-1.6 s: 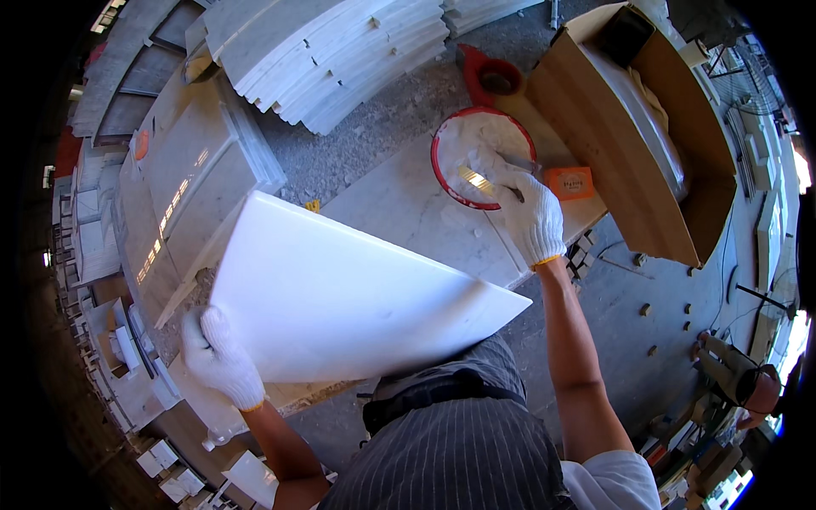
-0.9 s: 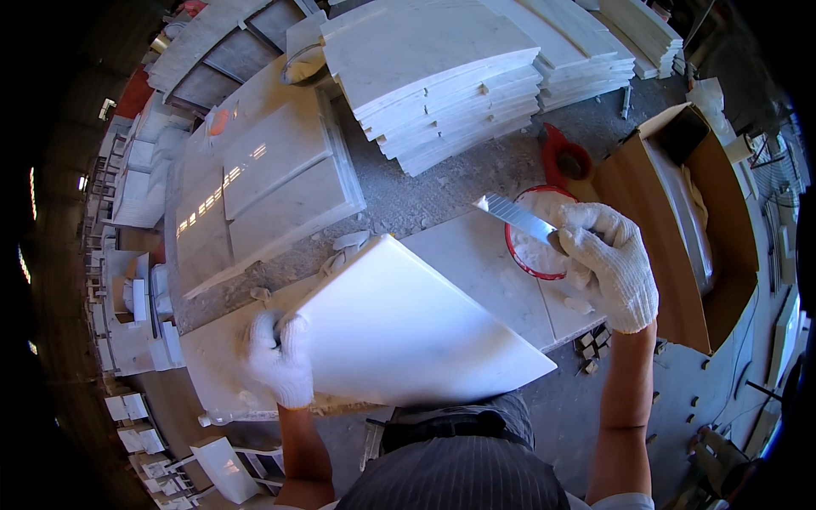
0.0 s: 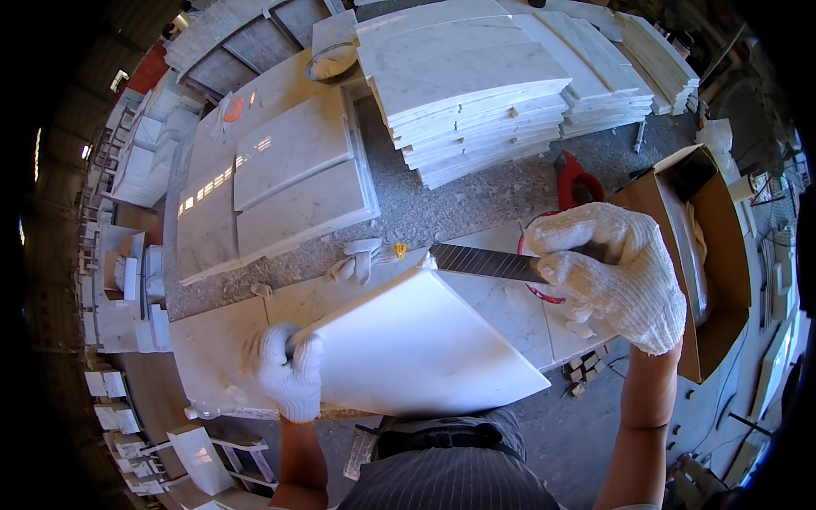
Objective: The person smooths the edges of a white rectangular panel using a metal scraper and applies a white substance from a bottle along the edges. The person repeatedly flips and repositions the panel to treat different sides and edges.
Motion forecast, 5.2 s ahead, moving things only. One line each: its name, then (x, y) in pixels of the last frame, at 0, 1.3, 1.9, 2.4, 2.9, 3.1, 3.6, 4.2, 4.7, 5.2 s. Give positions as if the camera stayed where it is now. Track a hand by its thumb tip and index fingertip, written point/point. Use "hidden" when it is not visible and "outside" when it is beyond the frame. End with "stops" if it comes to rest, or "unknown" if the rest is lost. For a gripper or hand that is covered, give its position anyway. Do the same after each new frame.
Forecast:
metal scraper blade: (487, 263) (484, 264) (503, 257) (490, 257) (563, 263) (560, 272) stops
small white glue bottle: (580, 330) (580, 330) (580, 330) (580, 330) (580, 330) (582, 320) (587, 291) (592, 247) (500, 204) (491, 205)
left hand: (319, 333)/(296, 336) (316, 333)/(295, 335) (320, 328)/(296, 332) (321, 328)/(296, 332) (307, 321)/(291, 326) (300, 317)/(287, 319) (290, 309)/(287, 316) (308, 303)/(294, 313) (317, 299)/(298, 311) (316, 301)/(299, 311)
right hand: (546, 264)/(538, 233) (546, 275)/(542, 237) (557, 272)/(552, 239) (569, 269)/(556, 242) (578, 271)/(576, 261) (565, 276)/(567, 262) (574, 338)/(598, 321) (585, 273)/(599, 230) (516, 222)/(498, 177) (513, 218)/(486, 177)

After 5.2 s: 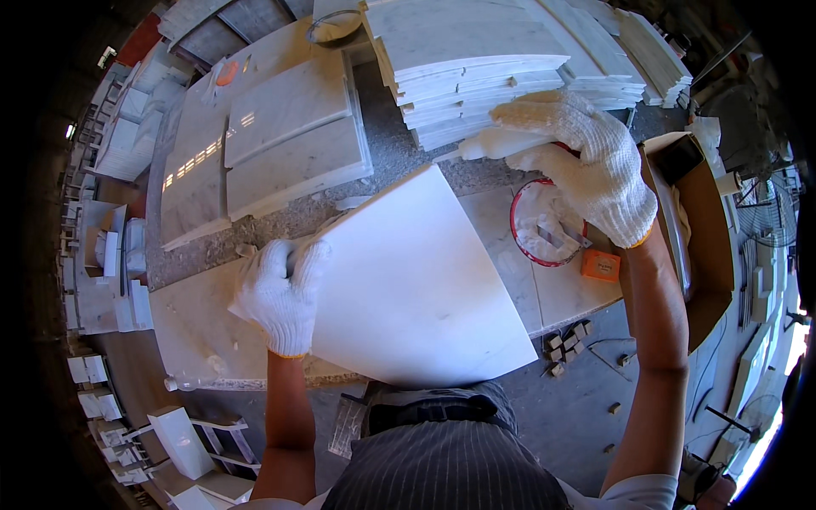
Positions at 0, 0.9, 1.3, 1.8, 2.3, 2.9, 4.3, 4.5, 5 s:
white marble panel: (411, 287) (411, 287) (415, 285) (417, 284) (419, 303) (411, 287) (412, 281) stops
metal scraper blade: (549, 237) (549, 237) (549, 237) (549, 237) (549, 237) (549, 237) (534, 198) (503, 162) (476, 148)
small white glue bottle: (502, 143) (500, 143) (543, 135) (566, 311) (574, 289) hidden hidden hidden hidden
left hand: (313, 244)/(293, 257) (313, 243)/(292, 255) (313, 242)/(291, 256) (309, 223)/(288, 239) (288, 226)/(275, 229) (302, 216)/(290, 233) (315, 219)/(297, 240) (323, 215)/(301, 238) (322, 217)/(300, 235)
right hand: (521, 157)/(500, 115) (528, 150)/(497, 122) (530, 166)/(532, 112) (554, 311)/(558, 302) (559, 296)/(579, 289) (554, 265)/(571, 244) (565, 209)/(557, 209) (549, 171)/(539, 173) (524, 153)/(519, 144)

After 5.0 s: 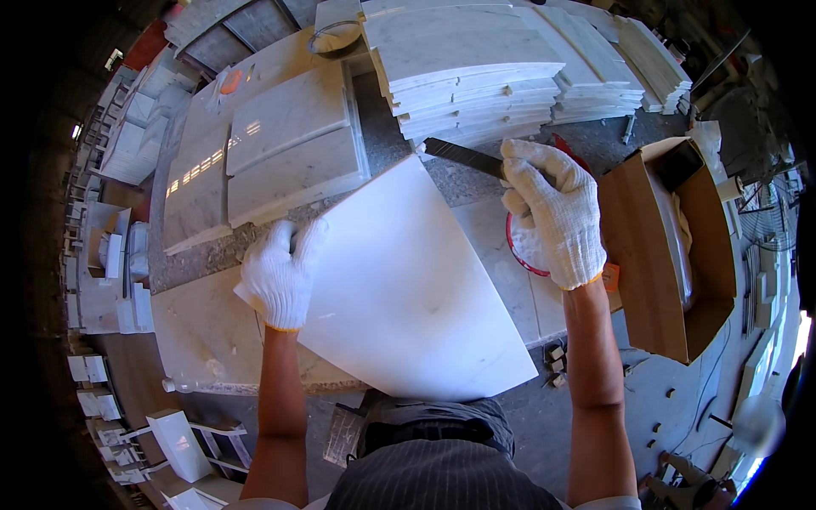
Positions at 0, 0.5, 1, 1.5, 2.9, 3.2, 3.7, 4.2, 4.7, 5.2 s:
metal scraper blade: (465, 157) (464, 156) (463, 156) (460, 156) (541, 240) (525, 205) (457, 158) (458, 159) (456, 158) (556, 222)
right hand: (514, 160)/(510, 152) (512, 161)/(510, 148) (511, 161)/(508, 143) (513, 166)/(508, 147) (561, 246)/(562, 239) (555, 216)/(548, 211) (498, 167)/(496, 158) (499, 173)/(499, 157) (500, 168)/(500, 151) (573, 229)/(572, 220)

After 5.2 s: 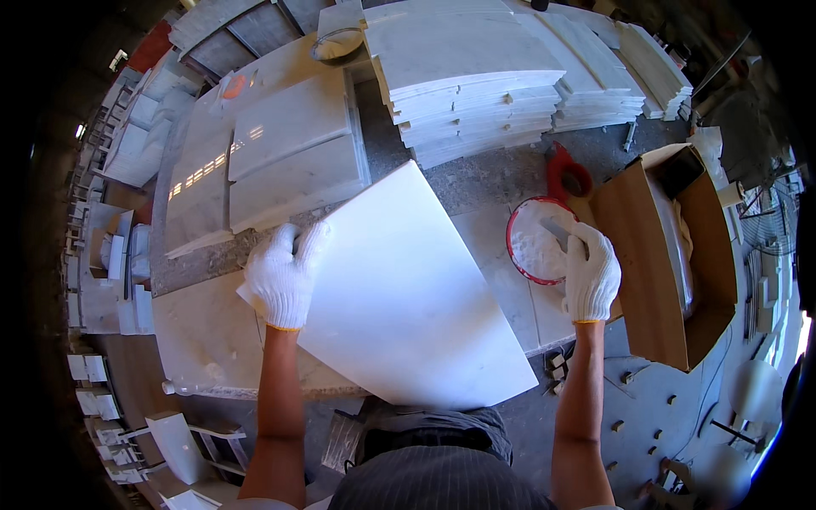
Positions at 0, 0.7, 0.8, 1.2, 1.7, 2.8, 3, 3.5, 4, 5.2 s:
small white glue bottle: hidden (573, 306) (573, 306) (577, 312) (504, 197) (471, 175) (471, 175) (468, 172) (469, 172) (558, 319)
left hand: (319, 226)/(298, 245) (309, 217)/(295, 231) (308, 215)/(295, 229) (317, 219)/(298, 242) stops
right hand: (575, 238)/(573, 229) (564, 342)/(590, 333) (563, 329)/(590, 321) (569, 313)/(585, 302) (515, 204)/(515, 161) (478, 163)/(476, 139) (478, 164)/(476, 138) (477, 162)/(478, 137) (478, 159)/(478, 135) (551, 317)/(565, 311)

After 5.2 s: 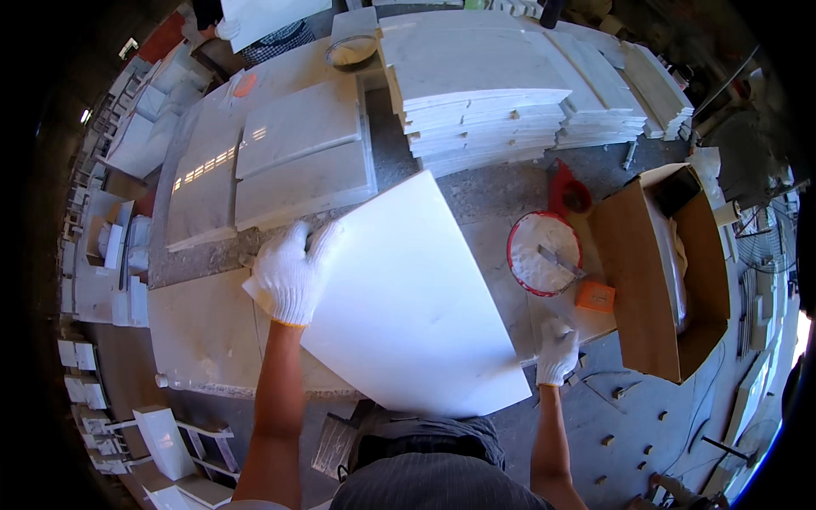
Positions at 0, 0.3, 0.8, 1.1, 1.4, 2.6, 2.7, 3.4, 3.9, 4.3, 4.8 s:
white marble panel: (408, 303) (403, 302) (401, 301) (385, 303) (364, 315) (373, 343) (372, 342) (372, 346) (372, 344) (363, 332) (345, 327)
metal scraper blade: (551, 256) (551, 256) (551, 256) (551, 256) (551, 256) (551, 256) (549, 254) (542, 249) (536, 250) (493, 224) (306, 229)
left hand: (330, 226)/(306, 243) (333, 228)/(308, 244) (337, 238)/(310, 244) (314, 242)/(297, 252) (270, 256)/(267, 268) (222, 297)/(238, 302) (222, 298)/(238, 304) (222, 301)/(239, 314) (221, 303)/(237, 319) (231, 302)/(247, 310) (240, 305)/(253, 312)
right hand: (546, 328)/(560, 322) (548, 340)/(577, 329) (485, 348)/(507, 329) (483, 342)/(497, 337) (473, 344)/(489, 335) (573, 289)/(584, 264) (556, 266)/(563, 247) (559, 257)/(559, 249) (555, 256)/(552, 249) (522, 235)/(513, 227) (328, 233)/(327, 222)

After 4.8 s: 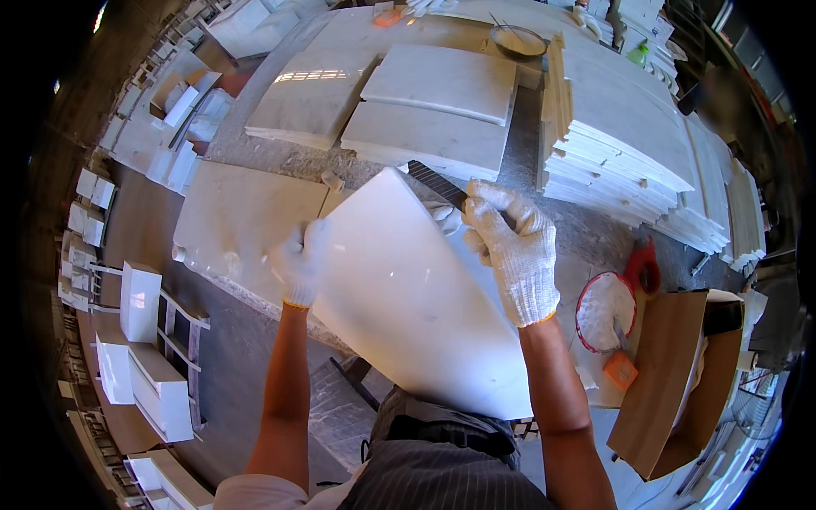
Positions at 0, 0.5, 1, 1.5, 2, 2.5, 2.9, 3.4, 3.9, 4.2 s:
white marble panel: (411, 293) (412, 292) (413, 292) (412, 293) (410, 297) (414, 306) (405, 315) (404, 299) (413, 295) (409, 292)
metal scraper blade: (440, 185) (428, 180) (429, 177) (423, 176) (541, 218) (606, 296) (607, 301) (607, 301) hidden hidden
small white glue bottle: (587, 379) (587, 379) (587, 379) (587, 379) (587, 379) (587, 379) (587, 379) (596, 369) (520, 210) (462, 175)
left hand: (314, 221)/(322, 234) (315, 223)/(321, 236) (318, 221)/(323, 233) (317, 221)/(321, 236) (313, 226)/(320, 239) (299, 217)/(306, 237) (287, 215)/(292, 240) (300, 219)/(308, 230) (321, 218)/(325, 228) (319, 219)/(326, 230)
right hand: (476, 204)/(473, 192) (460, 202)/(466, 182) (465, 202)/(469, 179) (456, 207)/(463, 185) (566, 248)/(570, 234) (616, 304)/(618, 293) (591, 400)/(606, 395) (584, 373)/(598, 366) (529, 218)/(523, 180) (468, 169)/(463, 149)

